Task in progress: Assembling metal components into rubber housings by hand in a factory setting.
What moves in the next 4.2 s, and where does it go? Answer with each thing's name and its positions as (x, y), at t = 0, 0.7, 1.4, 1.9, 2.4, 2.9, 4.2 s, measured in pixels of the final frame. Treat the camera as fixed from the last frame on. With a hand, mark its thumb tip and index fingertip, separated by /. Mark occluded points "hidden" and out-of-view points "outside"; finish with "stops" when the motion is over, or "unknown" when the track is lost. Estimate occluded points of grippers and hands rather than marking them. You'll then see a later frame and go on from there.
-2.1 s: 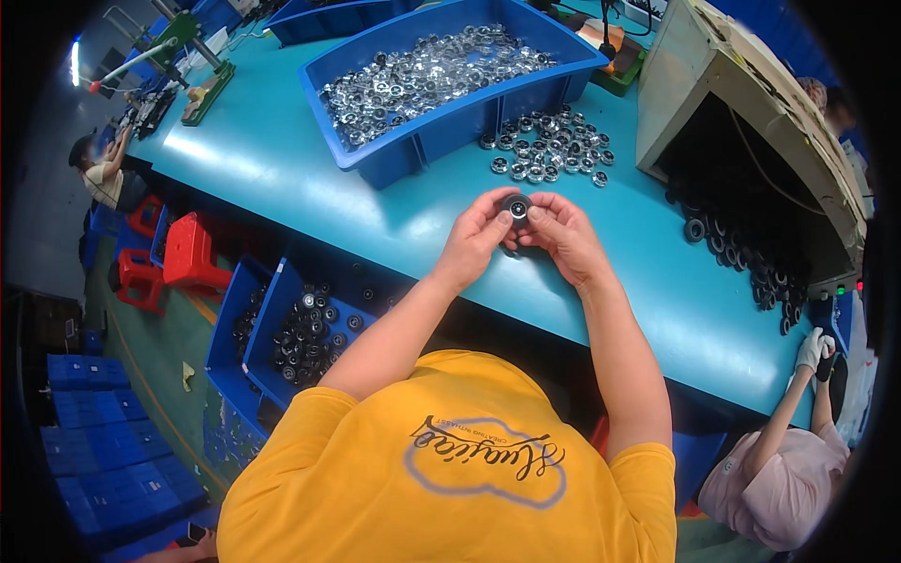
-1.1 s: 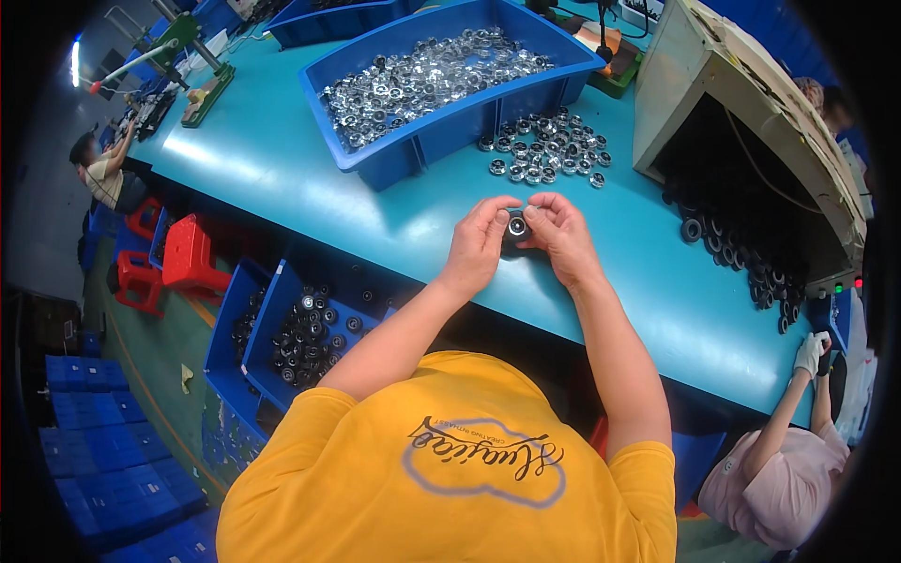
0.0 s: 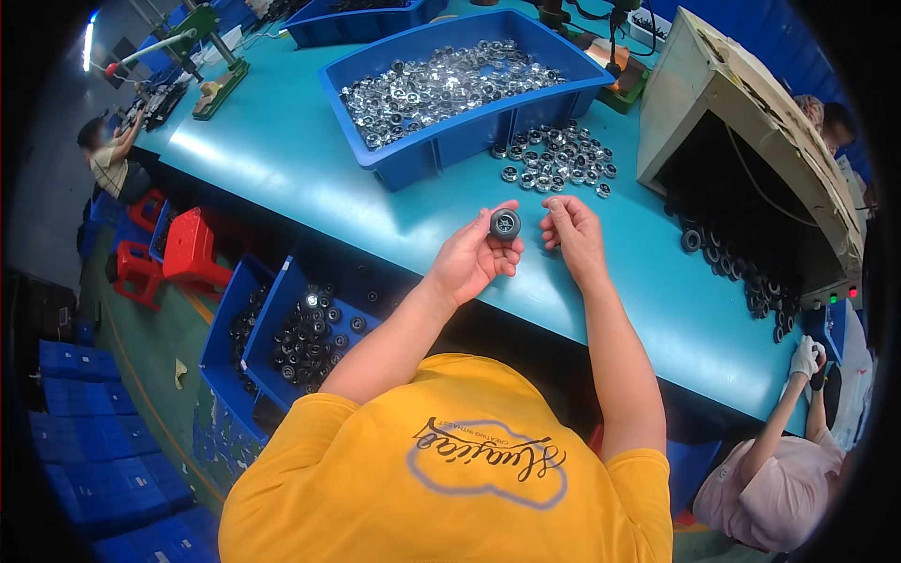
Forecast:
black rubber wheel with metal hub: (505, 224) (513, 238) (511, 238) (514, 233) (521, 236) (499, 244) hidden
left hand: (480, 209)/(516, 208) (500, 220)/(523, 226) (501, 221)/(518, 228) (513, 238)/(525, 223) (524, 254)/(522, 217) (519, 266)/(503, 225) (544, 229)/(556, 207)
right hand: (552, 202)/(543, 207) (517, 236)/(519, 206) (516, 241)/(521, 209) (526, 225)/(521, 208) (535, 215)/(524, 208) (521, 232)/(514, 218) (594, 221)/(600, 189)

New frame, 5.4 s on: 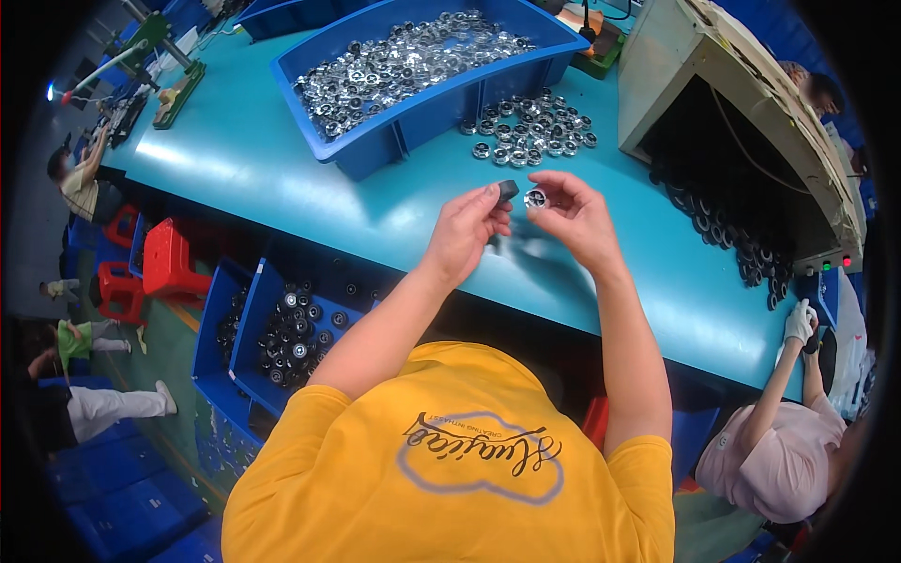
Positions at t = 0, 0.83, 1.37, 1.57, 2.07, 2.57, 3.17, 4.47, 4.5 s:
black rubber ring: (507, 191) (508, 206) (503, 207) (501, 206) (495, 204) (499, 209) (501, 207) (512, 214) (512, 214)
left hand: (493, 191)/(512, 188) (484, 193)/(520, 188) (481, 193)/(516, 187) (479, 192)/(513, 186) (509, 227)/(500, 184) (511, 234)/(505, 185) (505, 232)/(503, 180) (514, 232)/(521, 192) (514, 231)/(521, 192)
right hand: (531, 213)/(531, 182) (541, 208)/(542, 181) (546, 205)/(543, 178) (546, 205)/(542, 178) (535, 217)/(535, 186) (526, 228)/(528, 200) (527, 228)/(529, 199) (520, 225)/(526, 218) (520, 224)/(526, 218)

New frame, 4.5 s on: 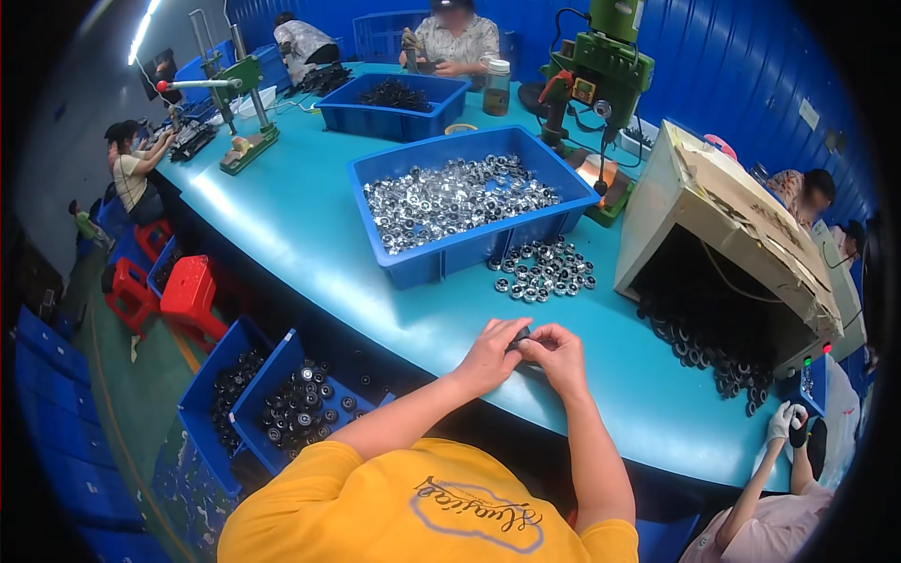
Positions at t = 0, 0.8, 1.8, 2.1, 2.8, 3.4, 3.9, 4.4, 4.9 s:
black rubber ring: (518, 338) (517, 329) (526, 325) (528, 327) (535, 333) (533, 337) (533, 337) (538, 339) (530, 337)
left hand: (518, 351)/(528, 321) (524, 335)/(530, 321) (531, 328)/(539, 314) (530, 332)/(535, 311) (531, 345)/(538, 318) (531, 349)/(540, 323) stops
right hand: (524, 346)/(529, 342) (527, 336)/(523, 327) (532, 331)/(534, 325) (533, 331)/(531, 319) (530, 333)/(534, 329) stops

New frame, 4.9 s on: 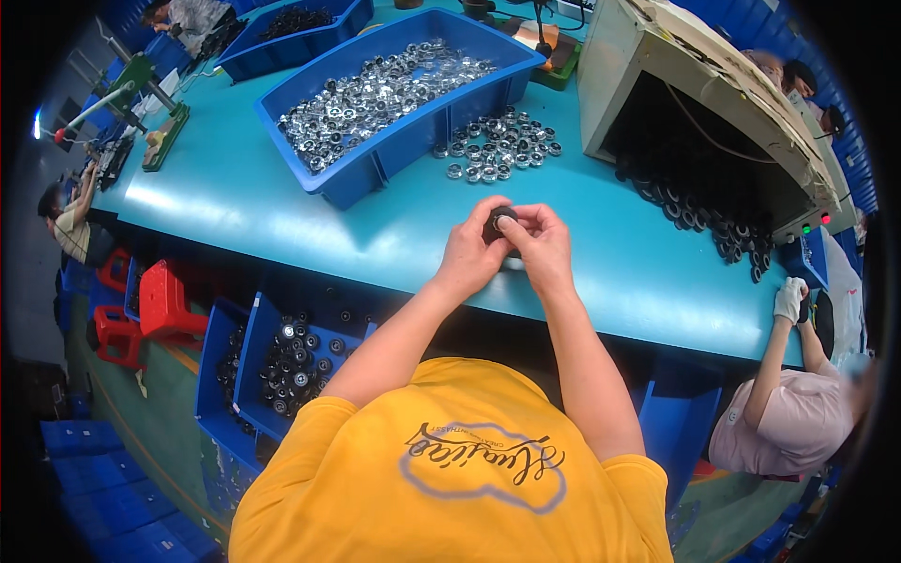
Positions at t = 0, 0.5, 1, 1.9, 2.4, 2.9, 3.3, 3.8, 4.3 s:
black rubber ring: (501, 222) (505, 224) (506, 223) (506, 216) (506, 218) (509, 221) (323, 334) hidden hidden
shiny metal hub: (505, 223) (505, 224) (507, 222) (507, 215) (506, 216) (511, 219) (326, 332) hidden hidden
black rubber ring: hidden hidden hidden hidden hidden hidden hidden (629, 165) (526, 237)
left hand: (513, 240)/(509, 200) (511, 241)/(507, 201) (512, 240)/(509, 201) (507, 235)/(507, 201) (507, 235)/(508, 201) (507, 236)/(506, 204) (327, 348)/(321, 328) (448, 290)/(453, 270) (509, 226)/(538, 217)
right hand: (505, 224)/(511, 213) (506, 228)/(513, 217) (507, 224)/(511, 213) (525, 214)/(512, 209) (528, 219)/(515, 212) (529, 223)/(518, 216) (627, 193)/(634, 182) (610, 173)/(626, 154) (524, 256)/(549, 208)

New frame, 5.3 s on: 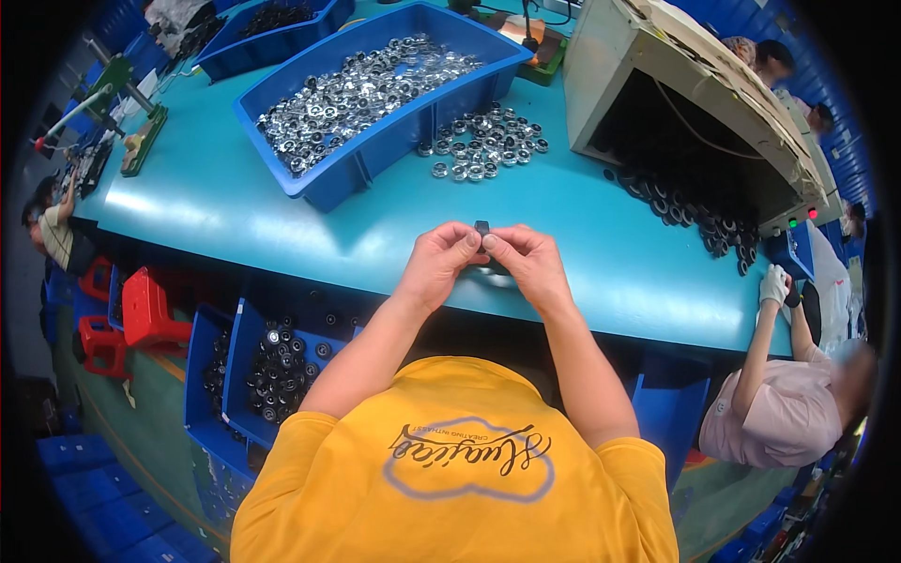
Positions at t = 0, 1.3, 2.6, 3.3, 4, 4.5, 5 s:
black rubber ring: (483, 236) (465, 225) (515, 262) (504, 264) stops
shiny metal hub: hidden hidden (524, 271) (508, 270) (509, 260) stops
left hand: (472, 235)/(479, 239) (448, 225)/(455, 233) (506, 270)/(513, 246) (507, 280)/(513, 253) (510, 261)/(516, 250) (514, 262)/(516, 243) (508, 255)/(515, 239)
right hand: (488, 242)/(486, 241) (493, 184)/(499, 167) (520, 282)/(527, 260) (516, 276)/(519, 265) (515, 269)/(520, 254) stops

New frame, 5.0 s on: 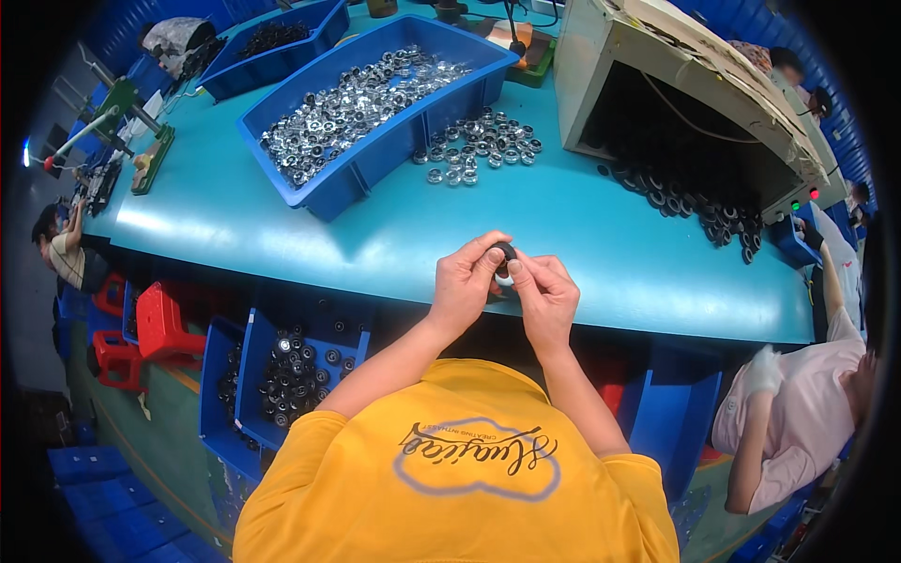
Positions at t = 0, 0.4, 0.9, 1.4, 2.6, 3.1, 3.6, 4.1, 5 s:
black rubber ring: (503, 256) (511, 254) (521, 256) (522, 257) (426, 280) hidden hidden hidden hidden
shiny metal hub: (508, 256) (511, 254) (521, 256) (522, 257) (427, 280) hidden hidden hidden hidden
black rubber ring: hidden hidden hidden hidden hidden hidden (522, 228) (502, 244) (493, 249)
left hand: (502, 253)/(508, 238) (516, 275)/(512, 230) (518, 278)/(523, 239) (525, 280)/(526, 242) (438, 297)/(426, 267) (309, 351)/(295, 323) (508, 243)/(509, 206) (491, 252)/(497, 225) (488, 252)/(493, 258)
right hand: (513, 266)/(515, 252) (520, 258)/(516, 243) (524, 255)/(520, 244) (524, 257)/(524, 246) (548, 222)/(545, 219) (614, 160)/(628, 147) (525, 253)/(534, 218) (504, 259)/(511, 232) (502, 267)/(508, 247)

